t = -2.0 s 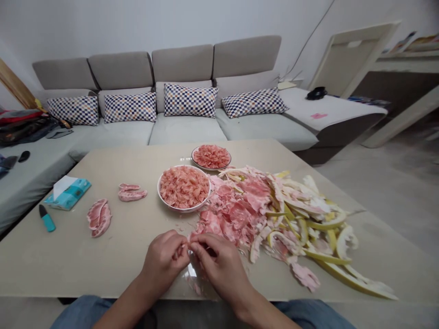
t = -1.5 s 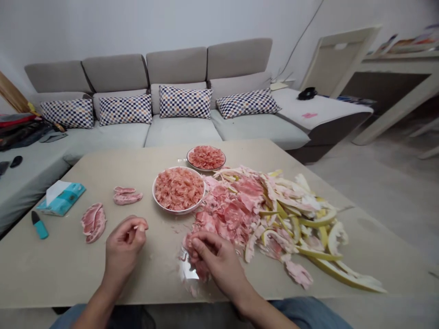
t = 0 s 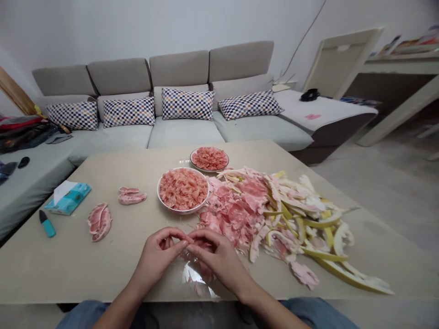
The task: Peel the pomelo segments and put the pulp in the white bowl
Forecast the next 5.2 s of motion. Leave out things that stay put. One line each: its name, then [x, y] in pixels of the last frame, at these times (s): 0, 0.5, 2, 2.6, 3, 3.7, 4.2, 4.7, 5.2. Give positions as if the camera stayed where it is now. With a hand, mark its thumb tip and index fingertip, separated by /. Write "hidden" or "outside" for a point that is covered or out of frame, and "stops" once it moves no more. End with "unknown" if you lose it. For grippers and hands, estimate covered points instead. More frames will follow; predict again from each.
pink pomelo segment piece: [188, 241] [191, 240] [190, 241] [192, 247] [188, 242] [188, 250] [194, 252] [188, 244] [187, 247]
left hand: [187, 241]/[186, 240] [185, 240]/[185, 239] [186, 237]/[183, 229] [195, 255]/[188, 242] [192, 247]/[186, 235] [192, 253]/[189, 255] [194, 254]/[196, 257] [189, 245]/[192, 249] [189, 248]/[196, 240]
right hand: [187, 245]/[186, 240] [194, 235]/[191, 236] [190, 246]/[190, 239] [197, 240]/[196, 247] [198, 244]/[196, 230] [188, 254]/[188, 243] [203, 234]/[200, 251] [196, 239]/[197, 226] [194, 238]/[188, 250]

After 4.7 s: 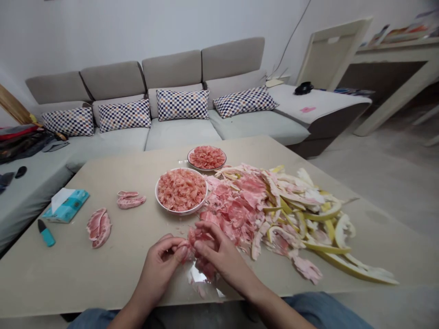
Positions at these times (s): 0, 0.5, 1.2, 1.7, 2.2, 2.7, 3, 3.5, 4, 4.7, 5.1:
pink pomelo segment piece: [187, 246] [186, 249] [180, 246] [184, 252] [187, 257] [186, 260] [182, 253] [174, 245] [174, 245] [182, 252] [182, 253]
left hand: [188, 246]/[191, 251] [188, 251]/[195, 241] [187, 248]/[186, 253] [191, 256]/[190, 255] [192, 260]/[192, 259] [191, 266]/[190, 262] [186, 256]/[186, 254] [170, 244]/[166, 244] [175, 242]/[169, 240] [189, 250]/[190, 253] [189, 251]/[187, 262]
right hand: [194, 240]/[195, 227] [192, 240]/[188, 252] [188, 251]/[186, 234] [189, 251]/[184, 239] [191, 255]/[185, 244] [191, 257]/[186, 250] [192, 247]/[187, 245] [203, 227]/[196, 235] [182, 163]/[173, 167] [191, 261]/[186, 243] [194, 256]/[188, 240]

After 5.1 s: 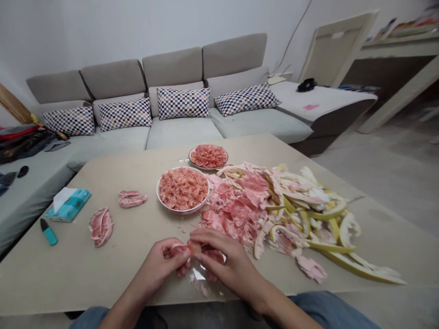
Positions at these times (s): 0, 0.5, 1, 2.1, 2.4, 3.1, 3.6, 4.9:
pink pomelo segment piece: [185, 252] [182, 250] [180, 242] [174, 236] [170, 235] [174, 240] [176, 251] [180, 256]
left hand: [192, 250]/[190, 261] [191, 249]/[187, 261] [186, 242]/[185, 251] [178, 235]/[177, 247] [175, 234]/[174, 243] [179, 237]/[177, 250] [187, 252]/[183, 261] [188, 259]/[181, 267]
right hand: [197, 255]/[191, 240] [198, 255]/[188, 254] [193, 246]/[193, 250] [196, 199]/[194, 198] [178, 176]/[176, 178] [186, 232]/[174, 216] [196, 261]/[180, 253] [190, 256]/[184, 252]

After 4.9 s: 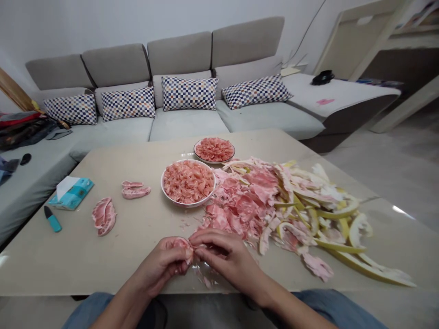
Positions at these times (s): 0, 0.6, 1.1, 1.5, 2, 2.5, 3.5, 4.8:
pink pomelo segment piece: [186, 249] [187, 250] [186, 248] [195, 245] [191, 239] [195, 237] [194, 241] [192, 241]
left hand: [194, 252]/[187, 260] [195, 249]/[189, 260] [195, 250]/[192, 261] [189, 241]/[195, 248] [192, 234]/[194, 223] [195, 236]/[195, 235] [190, 232]/[192, 233] [188, 231]/[191, 233]
right hand: [197, 250]/[190, 246] [197, 246]/[193, 239] [205, 232]/[199, 230] [205, 235]/[197, 229] [199, 241]/[194, 228] [195, 238]/[192, 228] [202, 232]/[201, 229] [196, 238]/[197, 239]

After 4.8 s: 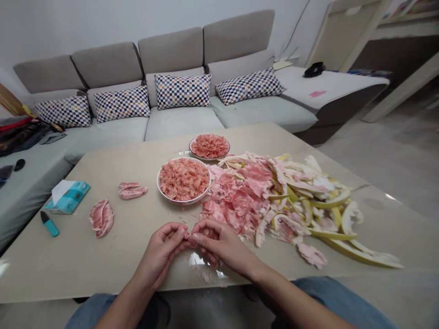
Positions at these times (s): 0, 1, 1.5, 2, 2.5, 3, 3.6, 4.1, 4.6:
left hand: [184, 228]/[187, 230] [183, 228]/[185, 229] [188, 231]/[189, 231] [183, 224]/[184, 230] [195, 240]/[193, 237] [194, 239]/[193, 243] [175, 159]/[178, 160] [184, 155]/[181, 149] [203, 229]/[215, 232]
right hand: [191, 235]/[193, 236] [191, 231]/[195, 238] [190, 236]/[191, 242] [192, 234]/[196, 242] [192, 235]/[197, 245] [198, 224]/[201, 235] [212, 225]/[207, 228] [211, 225]/[206, 230] [203, 247]/[194, 254]

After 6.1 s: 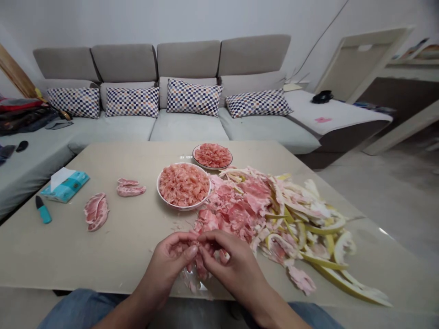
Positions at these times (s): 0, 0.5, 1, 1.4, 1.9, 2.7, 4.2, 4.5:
pink pomelo segment piece: [193, 244] [195, 240] hidden hidden hidden [170, 168] [176, 172] [175, 170]
left hand: [199, 246]/[200, 240] [195, 240]/[197, 248] [165, 160]/[166, 160] [161, 155]/[174, 162] [163, 155]/[166, 153] [169, 172]/[172, 172] [172, 173]/[176, 170] [170, 173]/[173, 175]
right hand: [204, 247]/[197, 242] [205, 242]/[201, 243] [192, 169]/[187, 167] [189, 168]/[182, 166] [189, 164]/[182, 166] [175, 168]/[171, 165] [178, 170]/[177, 176] [182, 168]/[181, 173]

